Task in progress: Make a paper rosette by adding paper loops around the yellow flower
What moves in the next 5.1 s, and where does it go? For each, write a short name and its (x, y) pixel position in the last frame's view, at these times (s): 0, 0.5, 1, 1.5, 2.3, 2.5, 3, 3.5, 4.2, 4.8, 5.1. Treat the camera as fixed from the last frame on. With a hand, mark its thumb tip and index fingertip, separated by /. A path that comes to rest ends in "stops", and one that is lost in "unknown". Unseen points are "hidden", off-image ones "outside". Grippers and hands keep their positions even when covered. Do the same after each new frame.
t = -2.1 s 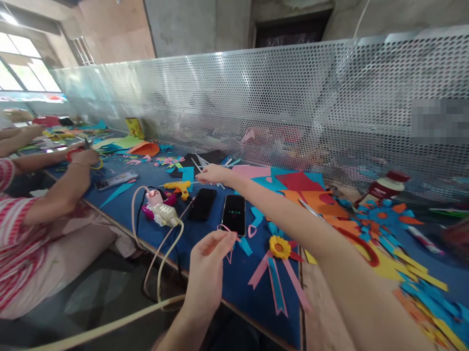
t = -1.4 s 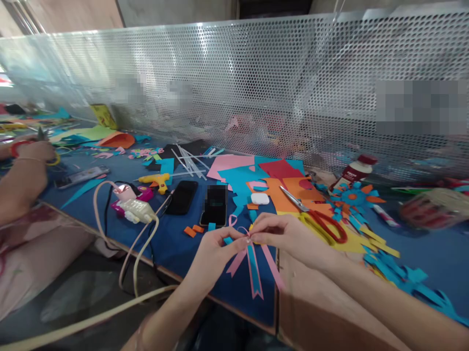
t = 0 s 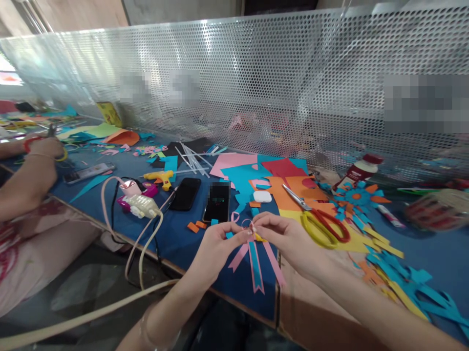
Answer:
left hand: (253, 230)/(252, 237) (254, 232)/(253, 238) (253, 232)/(250, 239) (254, 232)/(252, 240) (257, 238)/(254, 238) (257, 236)/(255, 239) (257, 238)/(255, 242) (257, 239)/(255, 245) (257, 239)/(256, 240) (257, 240)/(256, 242) (259, 242)/(258, 245)
right hand: (255, 227)/(255, 233) (256, 228)/(256, 233) (257, 229)/(255, 231) (256, 231)/(256, 233) (258, 234)/(260, 234) (259, 236)/(262, 235) (260, 238)/(263, 236) (259, 239)/(262, 238) (258, 238)/(260, 237) (258, 239)/(260, 235) (260, 244)/(261, 236)

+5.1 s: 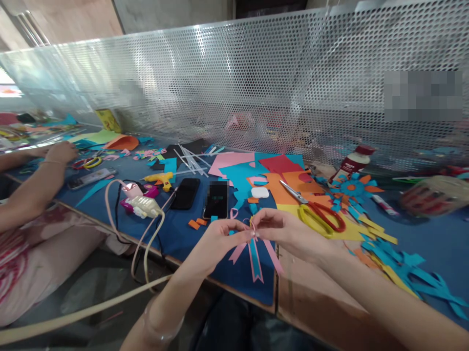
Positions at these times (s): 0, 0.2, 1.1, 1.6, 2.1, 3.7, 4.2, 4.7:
thin pink paper strip loop: (249, 224) (250, 226) (250, 226) (251, 226) (270, 237) (324, 268) stops
left hand: (255, 232)/(254, 235) (256, 235)/(254, 238) (255, 231)/(254, 239) (254, 231)/(253, 237) (271, 235)/(273, 242) (324, 263)/(322, 269) stops
right hand: (255, 233)/(256, 227) (256, 236)/(256, 227) (255, 235)/(255, 228) (255, 234)/(255, 228) (296, 227)/(292, 226) unknown

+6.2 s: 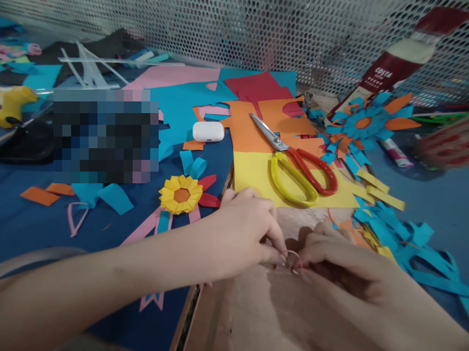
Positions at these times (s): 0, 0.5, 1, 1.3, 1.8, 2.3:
thin pink paper strip loop: (293, 260) (293, 257) (294, 251) (292, 251) stops
left hand: (282, 255)/(286, 261) (282, 248)/(287, 256) (279, 251)/(283, 257) (277, 250)/(282, 257) (273, 250)/(276, 255) (273, 248)/(279, 256)
right hand: (297, 270)/(295, 279) (300, 264)/(299, 278) (298, 259)/(295, 270) (294, 255)/(293, 269) (295, 256)/(291, 266) (296, 257)/(292, 265)

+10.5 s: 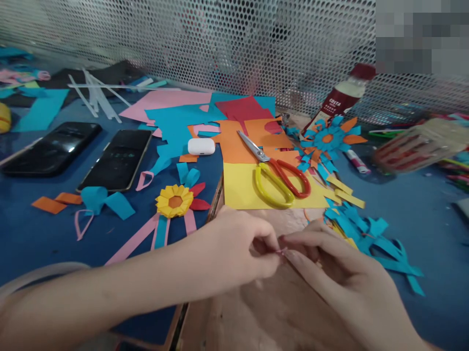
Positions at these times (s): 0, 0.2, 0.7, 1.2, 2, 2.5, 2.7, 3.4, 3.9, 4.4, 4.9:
thin pink paper strip loop: (281, 252) (281, 252) (281, 256) (280, 257) (272, 248) (280, 245) (289, 249) (287, 246) (290, 253) stops
left hand: (279, 258)/(281, 264) (281, 259)/(277, 267) (281, 264)/(279, 270) (280, 264)/(278, 267) (269, 254)/(270, 259) (278, 255)/(279, 253) (280, 249)/(285, 257) (274, 253)/(284, 256) (282, 254)/(283, 260) (281, 256)/(283, 264) (278, 258)/(282, 266)
right hand: (287, 250)/(280, 244) (295, 243)/(283, 246) (287, 251)/(284, 261) (297, 241)/(291, 251) (292, 248)/(295, 258) (295, 250)/(285, 245) (290, 251)/(288, 255) (300, 250)/(291, 257) (287, 252)/(289, 262) stops

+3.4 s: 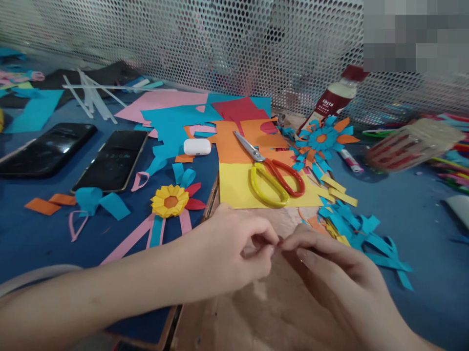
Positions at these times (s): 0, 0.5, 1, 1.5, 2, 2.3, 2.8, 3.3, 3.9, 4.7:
thin pink paper strip loop: (279, 244) (282, 250) (282, 249) (280, 250) (277, 246) (287, 258) hidden hidden (261, 261) (265, 259)
left hand: (267, 250)/(277, 253) (274, 252)/(276, 258) (274, 253)/(276, 261) (270, 255)/(275, 263) (266, 249)/(273, 251) (285, 251)/(276, 254) (293, 259)/(282, 259) (304, 276)/(281, 264) (250, 228)/(273, 238) (245, 224)/(262, 233)
right hand: (292, 247)/(283, 254) (279, 249)/(281, 259) (279, 248)/(282, 260) (279, 249)/(280, 259) (281, 249)/(274, 250) (284, 253)/(274, 250) (300, 283)/(260, 251) (306, 294)/(268, 245) (303, 290)/(277, 271) (279, 270)/(268, 260)

